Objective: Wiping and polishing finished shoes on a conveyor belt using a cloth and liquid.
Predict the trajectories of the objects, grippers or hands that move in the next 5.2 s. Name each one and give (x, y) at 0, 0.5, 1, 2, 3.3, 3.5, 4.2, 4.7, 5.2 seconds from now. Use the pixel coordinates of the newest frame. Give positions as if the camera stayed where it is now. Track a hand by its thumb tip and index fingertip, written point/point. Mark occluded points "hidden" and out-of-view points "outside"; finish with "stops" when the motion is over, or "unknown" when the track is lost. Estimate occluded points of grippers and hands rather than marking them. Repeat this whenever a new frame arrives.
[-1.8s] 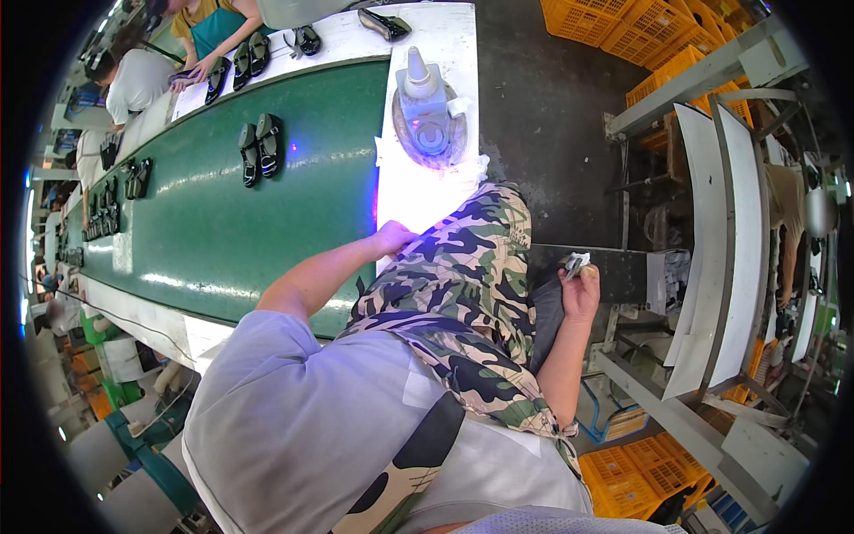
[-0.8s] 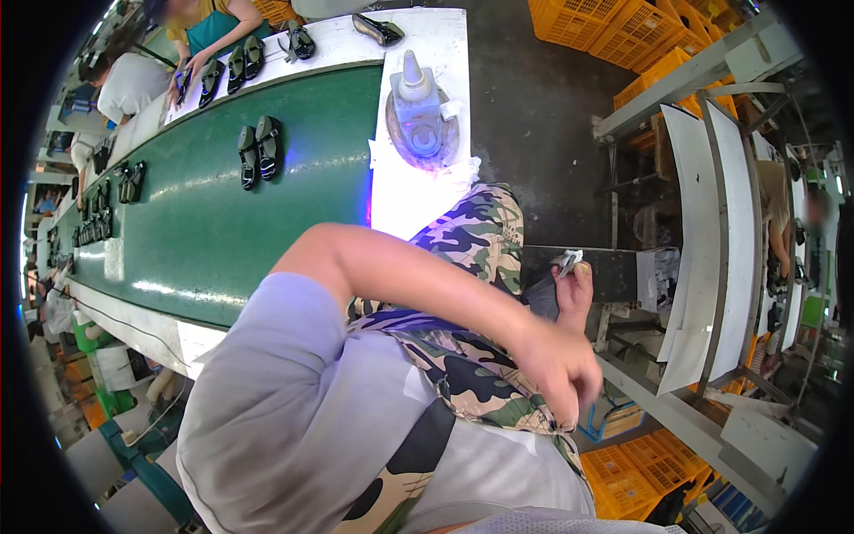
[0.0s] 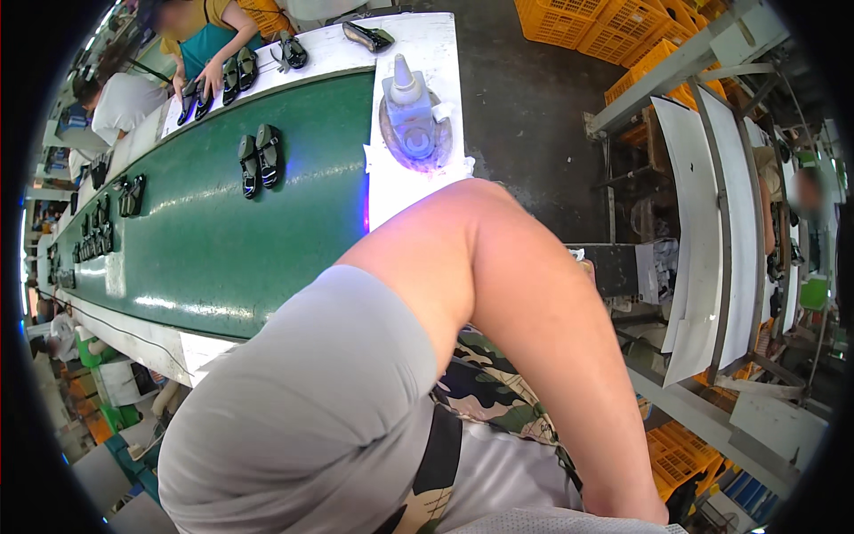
white cloth with small hand tool: (578, 255) (571, 266) (577, 268) (575, 267) (576, 270) (576, 270) (578, 265) (577, 270) (571, 281)
left hand: (589, 522)/(602, 517) outside (388, 325)/(412, 302) unknown
right hand: (580, 262)/(582, 258) (579, 268)/(582, 263) (584, 274)/(586, 268) (584, 274)/(587, 269) (585, 277)/(588, 272) (585, 276)/(588, 271) (586, 273)/(589, 268) (586, 277)/(590, 272) (580, 288)/(584, 284)

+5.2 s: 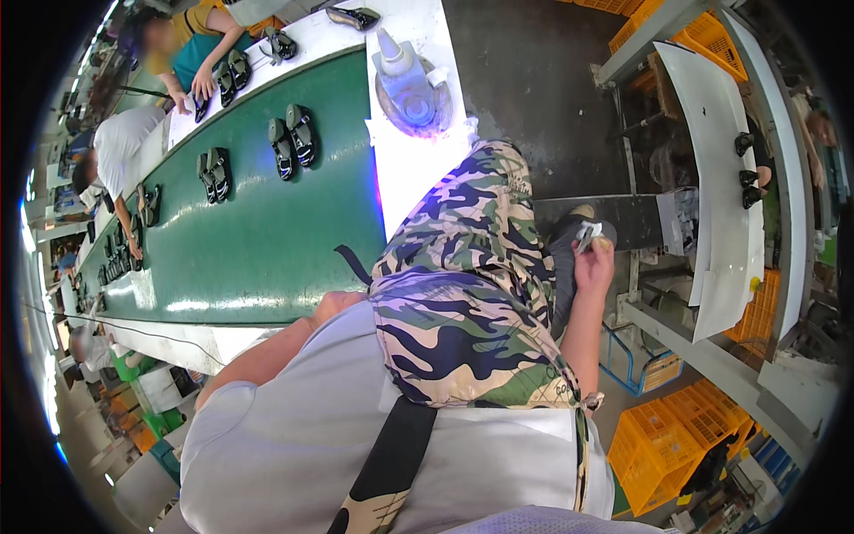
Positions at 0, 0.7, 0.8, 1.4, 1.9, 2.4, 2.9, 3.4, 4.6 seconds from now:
white cloth with small hand tool: (588, 235) (599, 303) (603, 302) (611, 299) (611, 300) (609, 304) (604, 305) (597, 310) (642, 312)
left hand: (366, 313)/(365, 304) (386, 264)/(397, 258) (446, 266)/(460, 260) (536, 348)/(543, 353) (542, 363)/(544, 372) (541, 366)/(546, 378) (559, 387)/(561, 392) (343, 360)/(435, 346) (324, 400)/(349, 411)
right hand: (598, 242)/(602, 238) (605, 312)/(608, 309) (611, 312)/(614, 309) (621, 307)/(626, 308) (619, 305)/(624, 307) (618, 307)/(624, 309) (614, 311)/(620, 311) (605, 316)/(611, 315) (653, 317)/(660, 316)

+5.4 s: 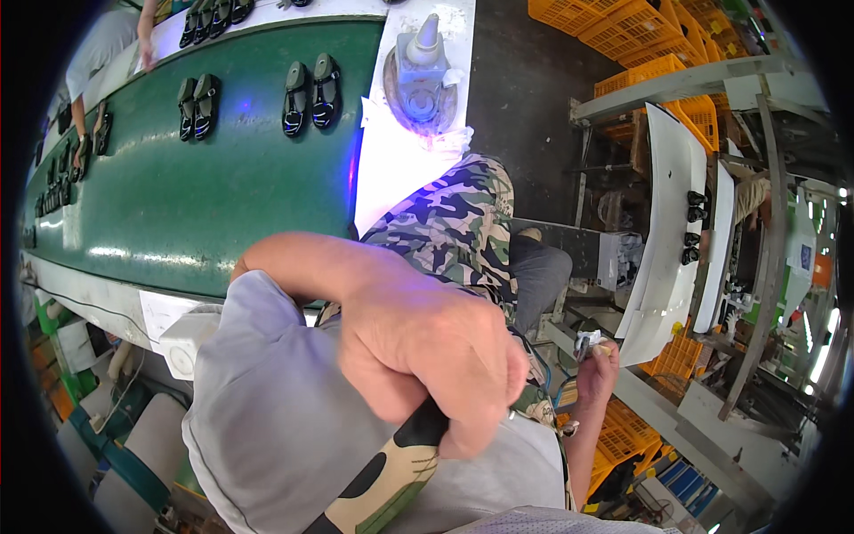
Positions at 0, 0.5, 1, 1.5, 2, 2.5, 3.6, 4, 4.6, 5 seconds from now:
white cloth with small hand tool: (588, 344) (615, 334) (532, 164) (559, 217) (492, 150) (500, 146) (527, 141) (534, 151) (558, 138) (534, 139)
glossy black shoe: (324, 91) (324, 91) (324, 91) (337, 96) (274, 202) (272, 208) (521, 196) (538, 196) (518, 192) (514, 188)
left hand: (426, 440)/(440, 450) (238, 397)/(239, 395) (361, 95)/(347, 76) (343, 108)/(330, 93) (281, 215)/(281, 189) (283, 207)/(272, 211) (471, 160)/(485, 136) (479, 169)/(501, 140) (449, 206)/(470, 176) (457, 194)/(476, 175)
right hand: (598, 349)/(603, 349) (625, 336)/(631, 336) (546, 169)/(551, 168) (570, 218)/(573, 219) (506, 151)/(511, 151) (514, 144)/(518, 150) (531, 145)/(541, 145) (538, 160)/(547, 158) (563, 150)/(570, 151) (541, 147)/(553, 152)

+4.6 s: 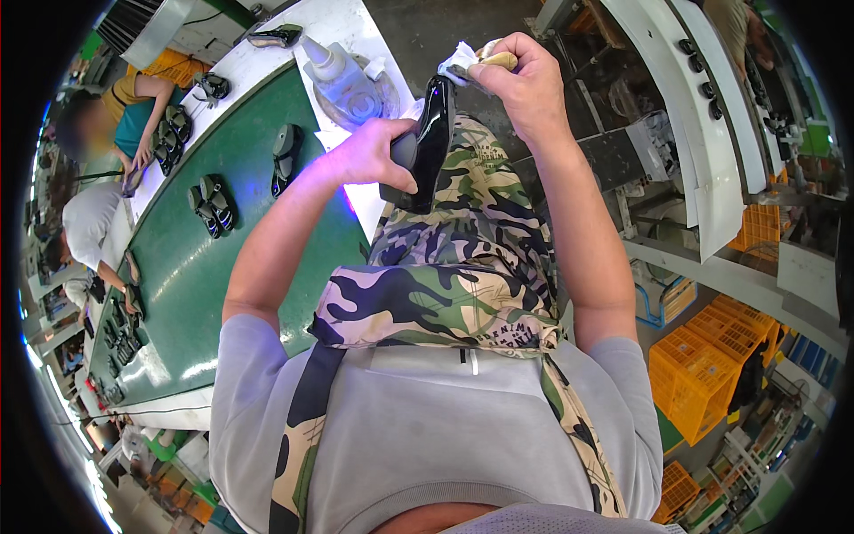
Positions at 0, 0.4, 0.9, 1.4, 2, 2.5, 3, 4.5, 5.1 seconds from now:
white cloth with small hand tool: (462, 61) (443, 78) (383, 95) (336, 120) (344, 122) (398, 95) (552, 112) (554, 125) (427, 103)
glossy black shoe: (424, 144) (412, 146) (367, 140) (323, 147) (328, 153) (345, 126) (522, 32) (706, 59) (706, 59)
glossy black shoe: (284, 159) (284, 159) (284, 159) (284, 159) (284, 159) (284, 159) (284, 159) (284, 159) (320, 143)
left hand: (411, 188)/(420, 149) (406, 174)/(424, 144) (357, 151)/(377, 130) (307, 136)/(329, 130) (301, 146)/(328, 134) (311, 125)/(336, 106) (528, 34)/(522, 16) (298, 204)/(278, 201) (329, 138)/(305, 136)
right hand: (474, 69)/(485, 65) (456, 81)/(471, 77) (395, 95)/(408, 87) (349, 112)/(356, 102) (361, 117)/(370, 105) (404, 95)/(414, 87) (559, 112)/(560, 117) (564, 121)/(560, 122) (430, 100)/(436, 97)

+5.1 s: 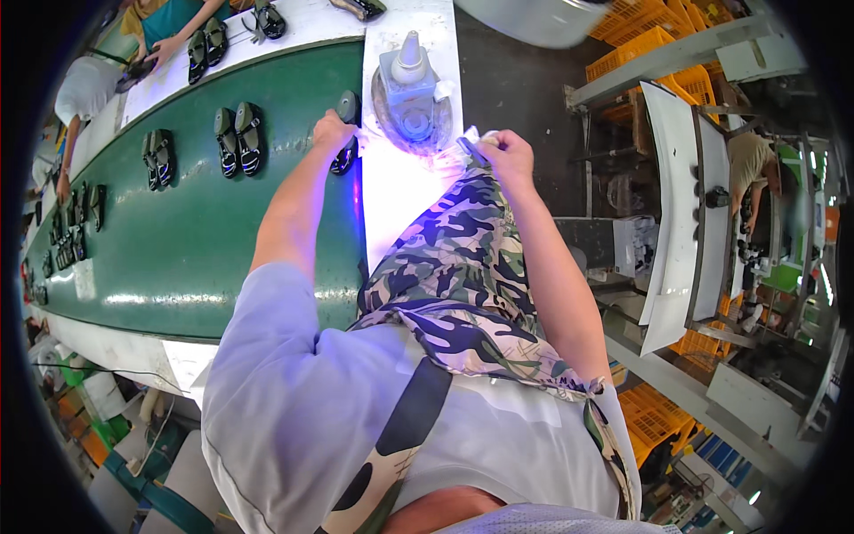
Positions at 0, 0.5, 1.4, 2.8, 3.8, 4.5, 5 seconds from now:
white cloth with small hand tool: (476, 147) (423, 119) (442, 125) (471, 129) (474, 125) (535, 156) (579, 170)
glossy black shoe: (346, 132) (308, 211) (321, 179) (437, 168) (441, 178) (482, 145) (515, 140)
left hand: (355, 131)/(331, 117) (311, 235)/(310, 207) (317, 177)/(325, 169) (418, 175)/(431, 136) (427, 165)/(442, 155) (468, 115)/(478, 116) (494, 109)/(514, 107)
right hand: (481, 146)/(487, 145) (429, 119)/(429, 118) (446, 124)/(453, 125) (482, 133)/(493, 122) (486, 134)/(500, 127) (541, 169)/(556, 167) (582, 181)/(590, 179)

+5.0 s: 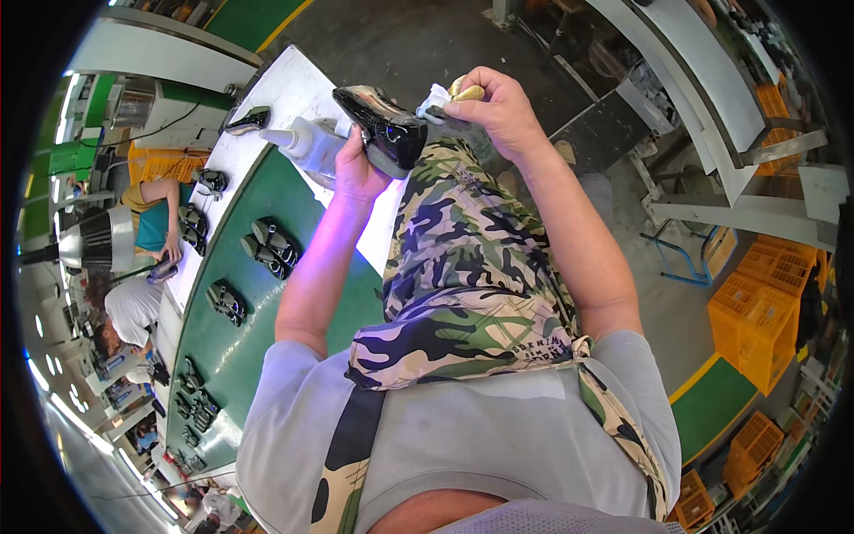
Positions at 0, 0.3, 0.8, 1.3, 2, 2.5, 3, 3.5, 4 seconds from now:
white cloth with small hand tool: (438, 103) (475, 86) (549, 104) (553, 106) (556, 117) (571, 106) (550, 88) (445, 90) (412, 115)
glossy black shoe: (383, 128) (402, 99) (519, 10) outside outside stops
glossy black shoe: (276, 242) (276, 242) (276, 242) (276, 242) (276, 242) (276, 242) (288, 227) (296, 306) (292, 301)
glossy black shoe: (264, 256) (264, 256) (264, 256) (264, 256) (264, 256) (264, 256) (263, 238) (304, 287) (313, 292)
left hand: (352, 122)/(376, 99) (378, 100)/(392, 79) (512, 17)/(505, 6) outside (320, 239)/(303, 234) (294, 211)/(274, 222) (286, 211)/(271, 217) (320, 325)/(323, 319) (320, 287)/(304, 293)
right hand: (449, 108)/(458, 98) (483, 94)/(495, 85) (554, 109)/(558, 111) (559, 110)/(562, 112) (563, 114)/(564, 115) (578, 101)/(577, 102) (558, 83)/(559, 83) (452, 83)/(453, 82) (415, 108)/(423, 105)

